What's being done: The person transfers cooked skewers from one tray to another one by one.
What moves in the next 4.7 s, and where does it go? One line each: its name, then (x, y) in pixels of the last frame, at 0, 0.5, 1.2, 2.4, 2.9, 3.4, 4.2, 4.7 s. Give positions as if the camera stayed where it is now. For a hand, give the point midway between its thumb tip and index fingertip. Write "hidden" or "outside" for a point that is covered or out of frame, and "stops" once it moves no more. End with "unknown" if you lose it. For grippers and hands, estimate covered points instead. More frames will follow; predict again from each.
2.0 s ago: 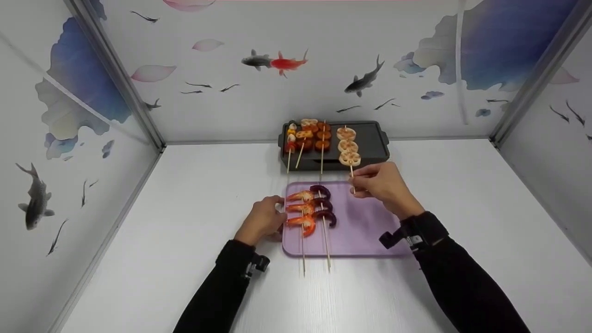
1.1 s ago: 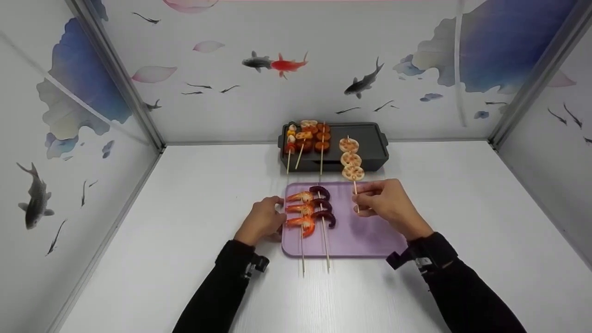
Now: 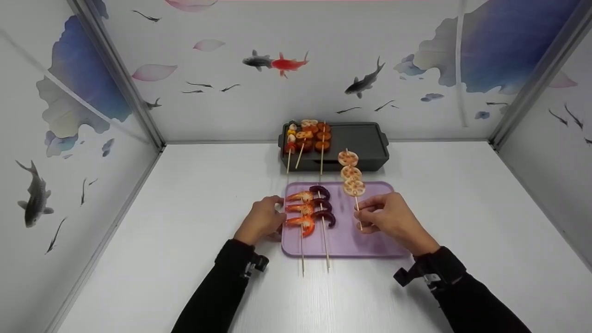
lotus root slice skewer: (353, 183) (353, 190) (349, 198) (345, 210) (344, 216) stops
right hand: (360, 214) (360, 222) (358, 229) (355, 240) stops

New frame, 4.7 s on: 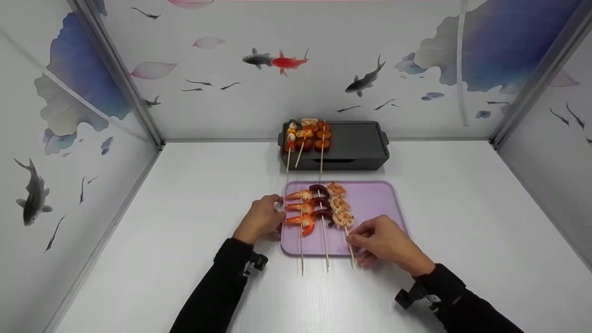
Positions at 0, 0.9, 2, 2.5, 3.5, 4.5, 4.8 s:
right hand: (353, 241) (361, 227) (359, 177) (354, 163) (339, 153) (325, 157) (326, 158)

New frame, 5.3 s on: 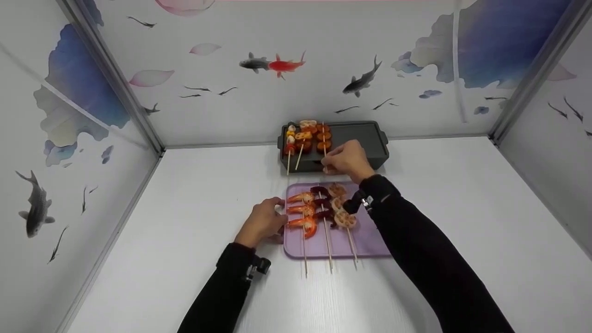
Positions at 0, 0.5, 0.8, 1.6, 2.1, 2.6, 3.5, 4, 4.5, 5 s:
brown mushroom skewer: (325, 146) (328, 148) (331, 149) (342, 153) (342, 160) (344, 169) (354, 185) (357, 194) (361, 200) (363, 206)
right hand: (328, 163) (333, 164) (336, 166) (348, 173) (349, 181) (353, 192) (363, 211) (367, 221) (372, 227) (374, 232)

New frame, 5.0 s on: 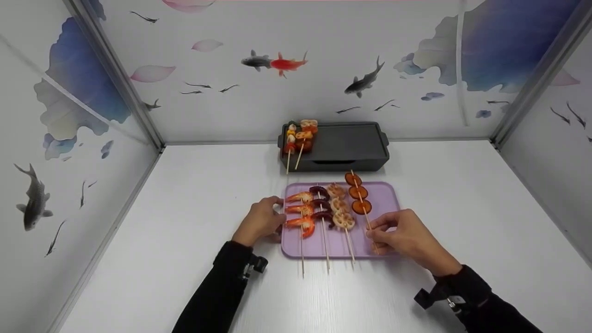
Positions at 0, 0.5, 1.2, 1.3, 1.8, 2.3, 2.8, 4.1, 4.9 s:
brown mushroom skewer: (362, 207) (363, 213) (362, 218) stops
right hand: (372, 234) (374, 239) (373, 243) (373, 243) (371, 245) (372, 245) (372, 245) (380, 237) (381, 223)

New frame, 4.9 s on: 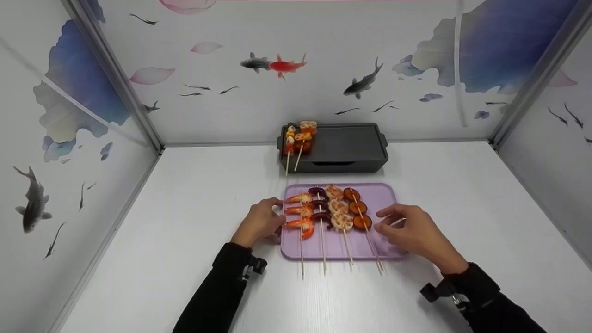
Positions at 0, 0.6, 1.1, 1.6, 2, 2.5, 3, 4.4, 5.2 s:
right hand: (380, 225) (375, 209) (364, 195) (351, 179) (342, 172) (333, 164) (324, 161) (302, 160) (304, 162)

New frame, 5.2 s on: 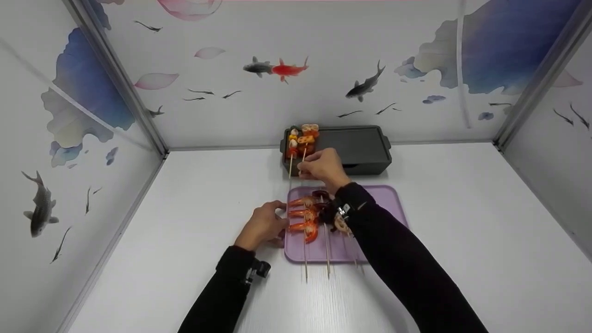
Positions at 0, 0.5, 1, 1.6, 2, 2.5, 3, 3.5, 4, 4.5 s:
mixed lotus root and mushroom skewer: (306, 145) (308, 146) (310, 146) (321, 147) (328, 145) (335, 149) (345, 158) (353, 169) (362, 180) (369, 191)
right hand: (307, 165) (311, 164) (316, 166) (326, 166) (335, 168) (344, 176) (355, 186) (364, 201) (374, 214) (383, 226)

